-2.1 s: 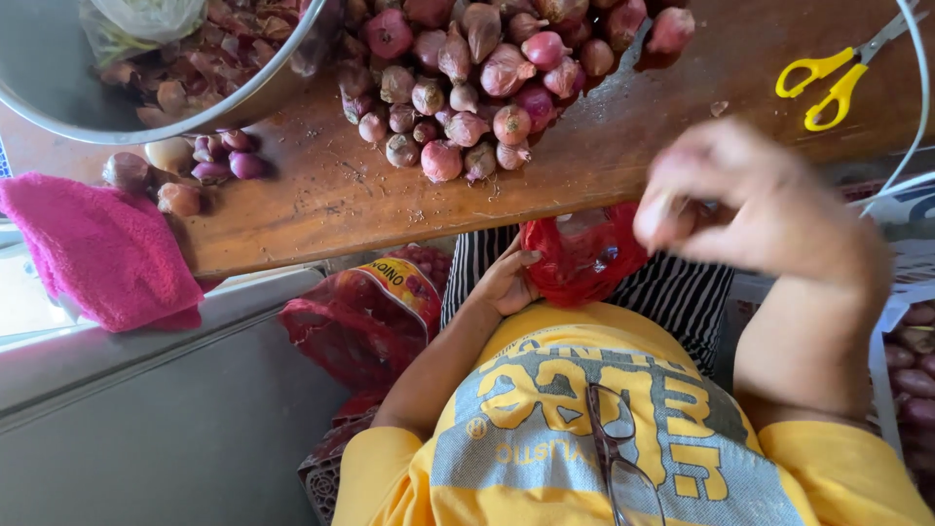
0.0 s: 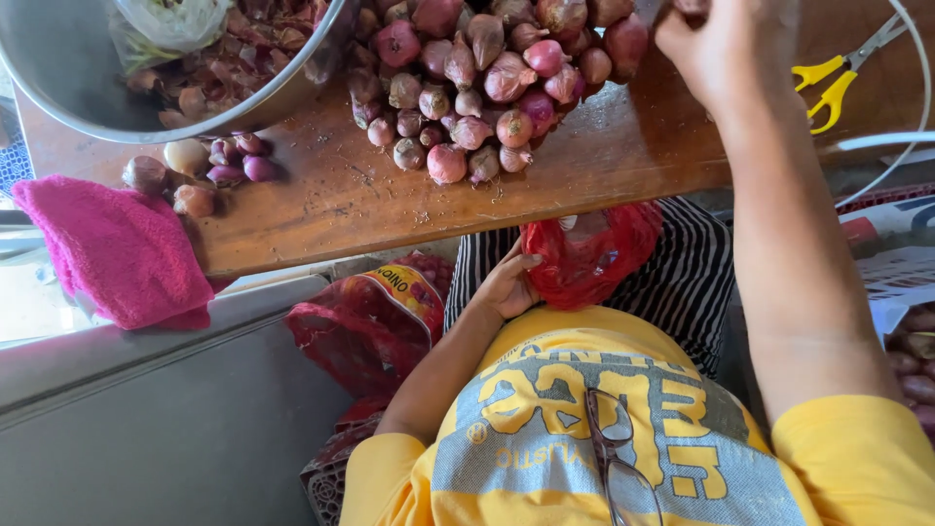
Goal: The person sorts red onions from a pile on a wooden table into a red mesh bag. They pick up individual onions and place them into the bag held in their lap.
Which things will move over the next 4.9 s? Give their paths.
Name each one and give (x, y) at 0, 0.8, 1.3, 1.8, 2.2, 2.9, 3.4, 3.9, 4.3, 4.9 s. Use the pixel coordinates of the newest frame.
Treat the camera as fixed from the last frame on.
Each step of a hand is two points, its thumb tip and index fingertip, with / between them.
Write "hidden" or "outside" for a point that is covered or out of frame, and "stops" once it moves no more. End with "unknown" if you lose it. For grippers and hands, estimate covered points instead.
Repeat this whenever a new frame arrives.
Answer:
red mesh bag: (587, 256) (564, 264) (585, 256) (586, 257) (584, 257) (560, 258) (567, 257) (577, 256) stops
oval red onion: (625, 41) (625, 41) (604, 11) hidden hidden (624, 294) hidden hidden hidden hidden
right hand: (685, 26)/(699, 27) (568, 266)/(567, 241) (603, 66)/(613, 19) (616, 19)/outside (651, 35)/(632, 5) (585, 277)/(563, 244) (594, 267)/(580, 230) (524, 82)/outside (517, 83)/(534, 6) (558, 62)/(556, 38)

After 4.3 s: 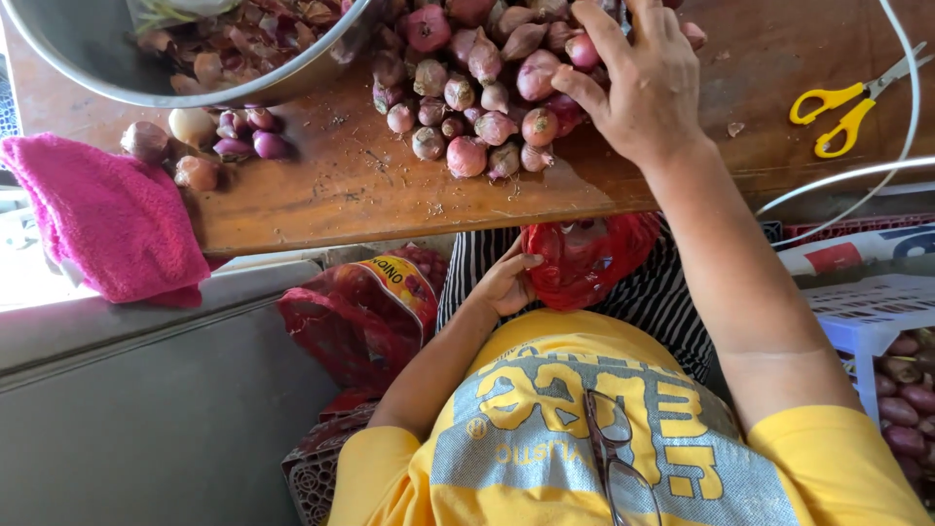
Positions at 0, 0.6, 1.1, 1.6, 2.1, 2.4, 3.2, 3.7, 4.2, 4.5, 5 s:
red mesh bag: (587, 260) (588, 259) (588, 259) (570, 261) (561, 261) (588, 260) (588, 259) (588, 259) (572, 261) stops
small bright pink onion: (581, 51) (595, 63) (607, 56) (634, 254) hidden hidden hidden hidden hidden hidden hidden
orange-red onion: (691, 35) (691, 35) (691, 35) (691, 35) (691, 35) hidden hidden (662, 27) (642, 272) hidden hidden
right hand: (557, 78)/(580, 2) (592, 62)/(595, 37) (601, 40)/(619, 38) (623, 271)/(612, 264) (566, 273)/(567, 244) (652, 89)/(663, 28) (624, 33)/(643, 13) (640, 44)/(645, 21) (621, 293)/(602, 266) (593, 270)/(593, 240) (497, 148)/(538, 46)

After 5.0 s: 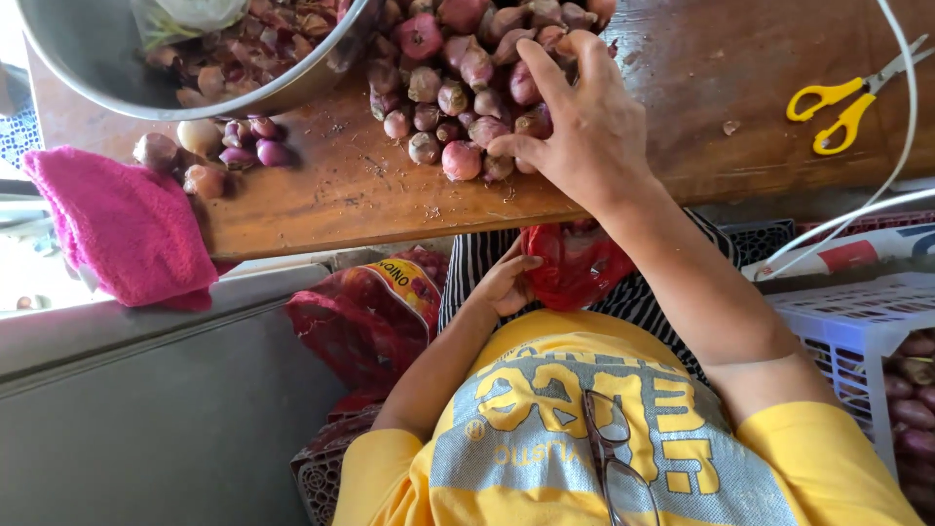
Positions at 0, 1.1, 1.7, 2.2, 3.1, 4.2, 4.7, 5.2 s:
large pink onion: (526, 82) (532, 83) (531, 79) (549, 102) hidden hidden hidden hidden
purple onion: (535, 123) (562, 108) (562, 106) hidden hidden hidden hidden hidden
small dark magenta onion: hidden hidden hidden hidden (564, 111) (663, 217) hidden hidden
right hand: (491, 148)/(528, 46) (571, 100)/(547, 73) (558, 104)/(545, 72) (552, 119)/(550, 74) (554, 122)/(550, 83) (616, 245)/(618, 194) (651, 278)/(643, 251) (508, 192)/(507, 113)

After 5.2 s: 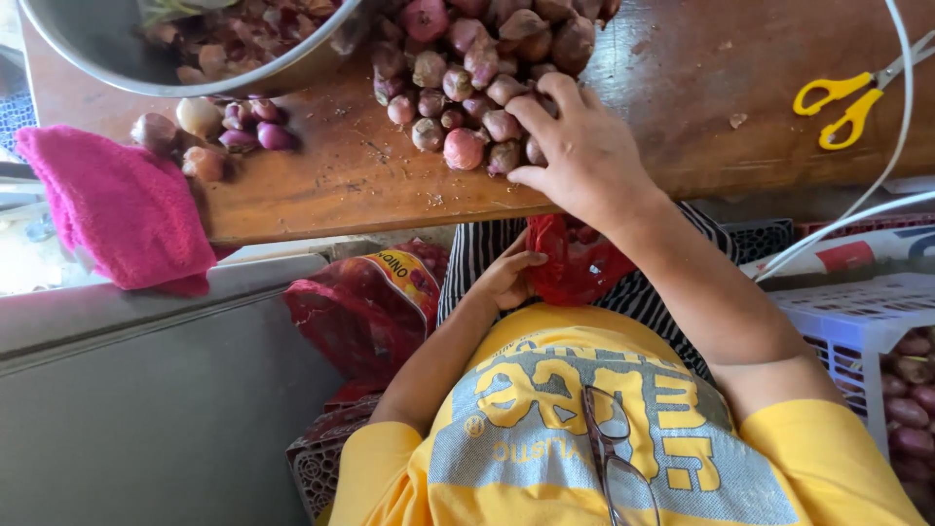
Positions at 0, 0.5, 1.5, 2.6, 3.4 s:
round rosy onion: (463, 148) (463, 148) (463, 148) (571, 229) hidden
small brownish onion: (504, 156) (504, 156) (504, 156) (601, 228) hidden
right hand: (512, 182)/(514, 102) (533, 113)/(534, 91) (487, 189)/(495, 152) (549, 247)/(551, 221) (446, 154)/(449, 115)

